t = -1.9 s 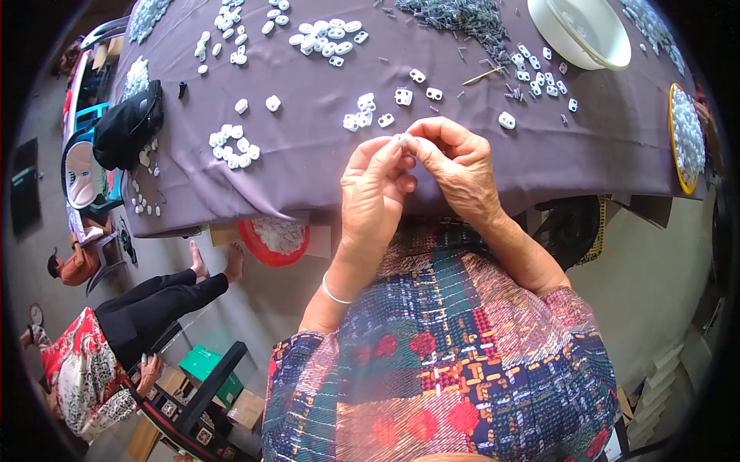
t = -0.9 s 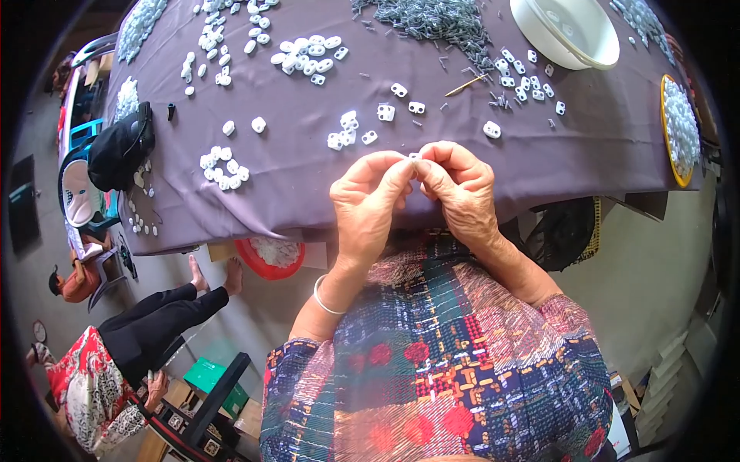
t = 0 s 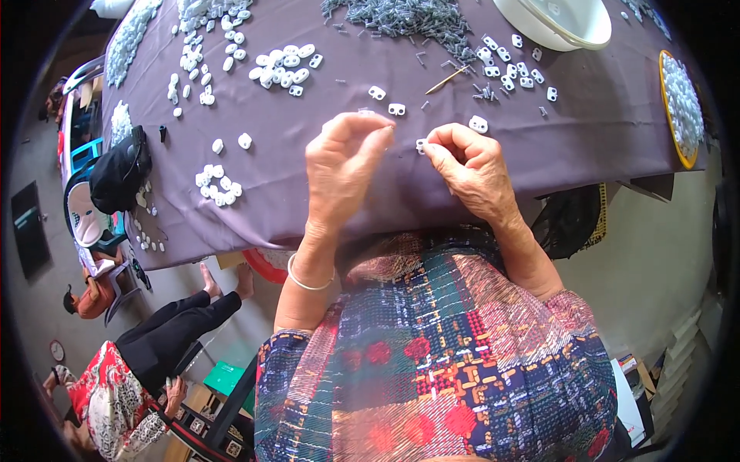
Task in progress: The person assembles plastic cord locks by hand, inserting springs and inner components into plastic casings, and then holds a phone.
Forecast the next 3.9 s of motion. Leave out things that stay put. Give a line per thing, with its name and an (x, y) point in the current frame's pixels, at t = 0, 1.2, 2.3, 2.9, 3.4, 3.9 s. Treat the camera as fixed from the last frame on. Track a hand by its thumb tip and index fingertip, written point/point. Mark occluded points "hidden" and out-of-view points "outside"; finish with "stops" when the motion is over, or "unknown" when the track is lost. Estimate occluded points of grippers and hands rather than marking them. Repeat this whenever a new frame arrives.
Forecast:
white two-hole cord lock insert: (421, 146) (397, 166) (397, 160) (400, 159) (403, 151) (402, 147)
small metal spring: (393, 125) (388, 165) (393, 161) (393, 159) (393, 156) (392, 152)
left hand: (385, 131)/(384, 123) (388, 171)/(382, 156) (388, 165)/(392, 161) (390, 166)/(389, 159) (287, 122)/(279, 116) (330, 103)/(326, 98)
right hand: (426, 147)/(427, 146) (405, 162)/(408, 161) (401, 157)/(402, 158) (401, 158)/(405, 162) (407, 149)/(408, 154) (405, 148)/(406, 153)

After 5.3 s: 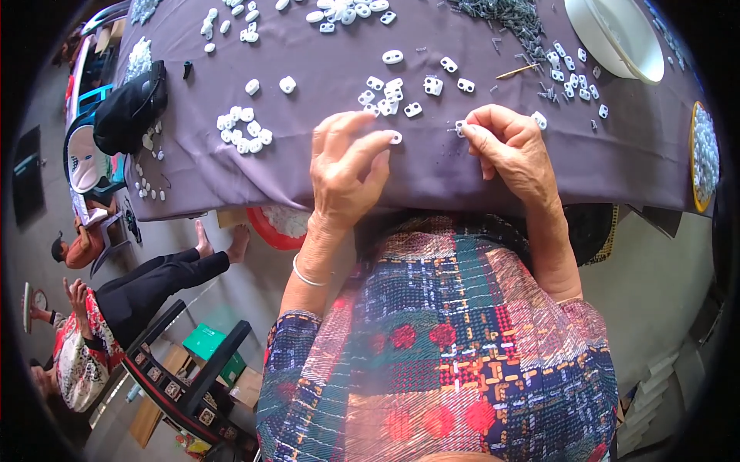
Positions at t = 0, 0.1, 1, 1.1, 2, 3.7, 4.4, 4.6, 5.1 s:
white two-hole cord lock insert: (460, 128) (463, 130) (466, 130) (467, 128) (441, 137) (423, 144) (416, 142) (411, 132) (422, 151)
white oval cord lock casing: (394, 137) (393, 138) (401, 135) (402, 128) (405, 143) (415, 148) (409, 142) (401, 134) (419, 148)
small metal spring: (451, 129) (454, 131) (457, 132) (458, 129) (430, 141) hidden hidden hidden hidden
left hand: (385, 152)/(385, 140) (382, 155)/(374, 144) (402, 137)/(398, 125) (402, 132)/(401, 120) (395, 141)/(403, 133) (409, 153)/(410, 141) (408, 149)/(408, 139) (393, 139)/(398, 131) (403, 151)/(409, 145)
right hand: (464, 128)/(464, 131) (465, 130)/(466, 133) (470, 128)/(469, 133) (470, 125)/(469, 130) (447, 138)/(448, 136) (432, 147)/(433, 148) (422, 141)/(422, 144) (417, 143)/(420, 133) (425, 165)/(433, 138)

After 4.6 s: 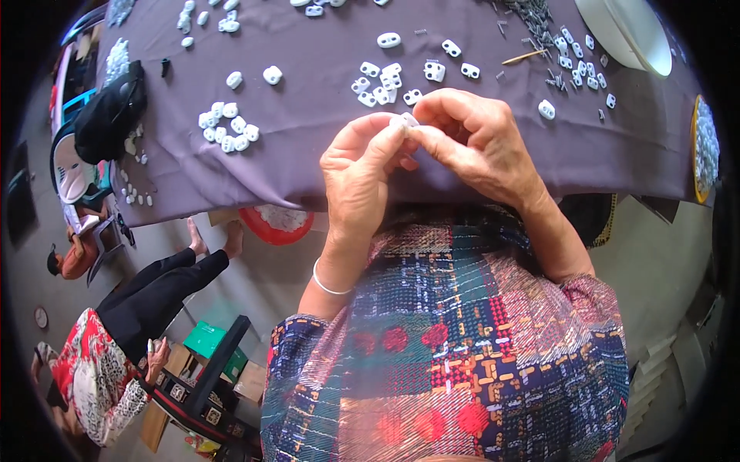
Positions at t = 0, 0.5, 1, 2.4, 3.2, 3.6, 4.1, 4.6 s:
white two-hole cord lock insert: (409, 120) (422, 140) (422, 148) hidden hidden hidden hidden hidden
white oval cord lock casing: (399, 122) (420, 139) (420, 146) (232, 79) (237, 100) stops
white oval cord lock casing: (388, 39) (388, 39) (388, 39) (388, 39) (367, 85) (337, 87) (329, 91) (329, 91)
left hand: (390, 129)/(394, 119) (402, 141)/(408, 133) (406, 146)/(412, 143) (255, 86)/(244, 79) (364, 89)/(354, 82) (338, 95)/(329, 88) (322, 88)/(310, 76) (316, 98)/(305, 79)
right hand: (417, 132)/(419, 120) (426, 156)/(434, 126) (424, 160)/(435, 146) (438, 131)/(435, 122) (439, 131)/(438, 120) (462, 77)/(457, 64) (440, 67)/(441, 59) (447, 71)/(450, 64)

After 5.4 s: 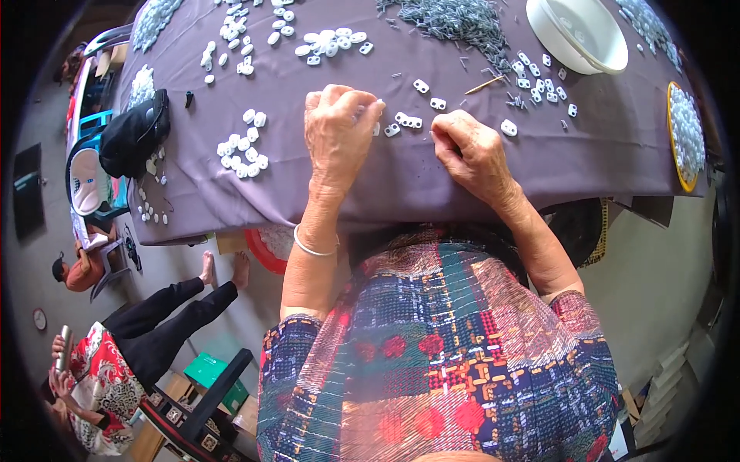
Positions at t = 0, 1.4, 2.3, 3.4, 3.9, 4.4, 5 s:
white two-hole cord lock insert: hidden (403, 170) (396, 167) (453, 144) (423, 162) (417, 170) (416, 172)
small metal spring: hidden (426, 136) (426, 136) (414, 140) (412, 165) (413, 171) (415, 173)
left hand: (377, 107)/(370, 102) (395, 172)/(394, 163) (390, 174)/(393, 170) (406, 146)/(401, 140) (402, 169)/(394, 150) (409, 176)/(403, 153) (408, 179)/(403, 157)
right hand: (439, 137)/(436, 125) (410, 171)/(405, 165) (404, 171)/(400, 168) (458, 147)/(454, 146) (433, 163)/(431, 160) (428, 168)/(429, 168) (423, 170)/(428, 168)

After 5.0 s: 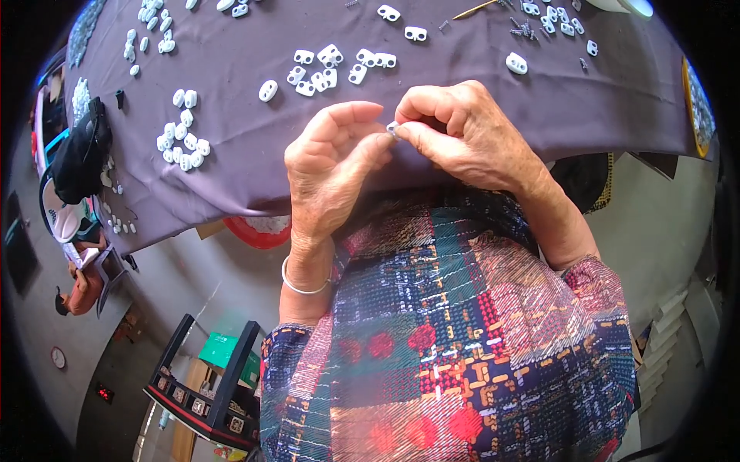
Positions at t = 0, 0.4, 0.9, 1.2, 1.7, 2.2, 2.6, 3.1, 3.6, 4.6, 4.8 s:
white oval cord lock casing: (268, 90) (268, 90) (268, 90) (268, 90) (268, 90) (268, 90) (268, 90) (268, 90) (268, 90) (287, 93) (297, 119)
white two-hole cord lock insert: (393, 128) (397, 113) (400, 108) (398, 102) (400, 96) (427, 72) (391, 77) (409, 67) (404, 71) (395, 81) (394, 81)
small metal spring: (391, 134) (390, 125) (395, 114) (391, 104) (385, 98) (377, 93) (371, 88) hidden hidden (379, 94) (379, 91)
left hand: (384, 139)/(374, 110) (374, 123)/(367, 93) (385, 122)/(390, 116) (383, 115)/(387, 107) (389, 107)/(391, 101) (401, 90)/(403, 86) (394, 109)/(380, 83) (389, 80)/(399, 86) (391, 73)/(396, 78) (291, 89)/(281, 86) (288, 119)/(290, 107)
right hand: (403, 125)/(409, 121) (403, 112)/(405, 115) (407, 107)/(408, 113) (407, 99)/(407, 102) (407, 93)/(405, 98) (416, 79)/(414, 84) (395, 74)/(397, 80) (412, 70)/(409, 72) (414, 60)/(413, 63) (399, 78)/(401, 84) (398, 77)/(400, 83)

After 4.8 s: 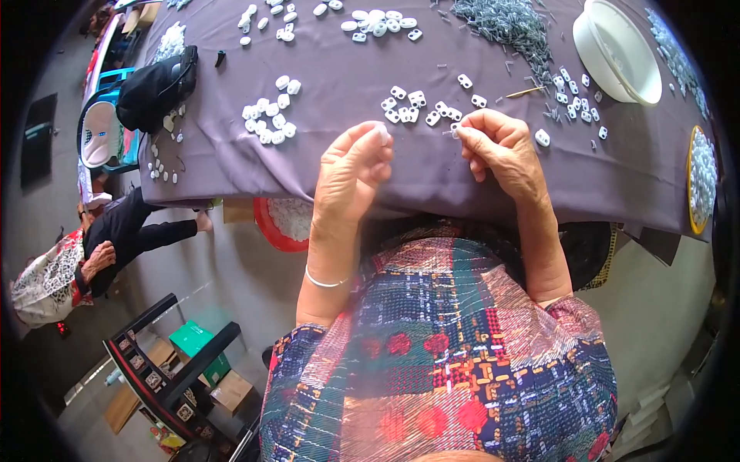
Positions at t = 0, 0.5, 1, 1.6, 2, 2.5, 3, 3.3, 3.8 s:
white oval cord lock casing: (383, 134) (404, 148) (419, 152) (416, 157) (417, 162) (416, 159) (416, 157) (417, 149) (418, 152)
white two-hole cord lock insert: (456, 131) (456, 130) (437, 146) (430, 150) (426, 154) (424, 155) (422, 154) (423, 150) (420, 155)
small metal spring: (447, 133) (449, 134) (430, 151) (424, 155) hidden hidden hidden hidden hidden
left hand: (374, 133)/(376, 125) (390, 148)/(396, 141) (403, 152)/(408, 142) (404, 157)/(406, 148) (405, 161)/(407, 151) (406, 160)/(408, 150) (409, 160)/(407, 152) (410, 155)/(410, 147) (397, 148)/(405, 143)
right hand: (459, 128)/(458, 134) (463, 130)/(459, 136) (442, 145)/(442, 150) (436, 150)/(435, 153) (438, 158)/(435, 158) (429, 153)/(430, 158) (428, 153)/(427, 159) (427, 148)/(425, 155) (422, 166)/(428, 141)

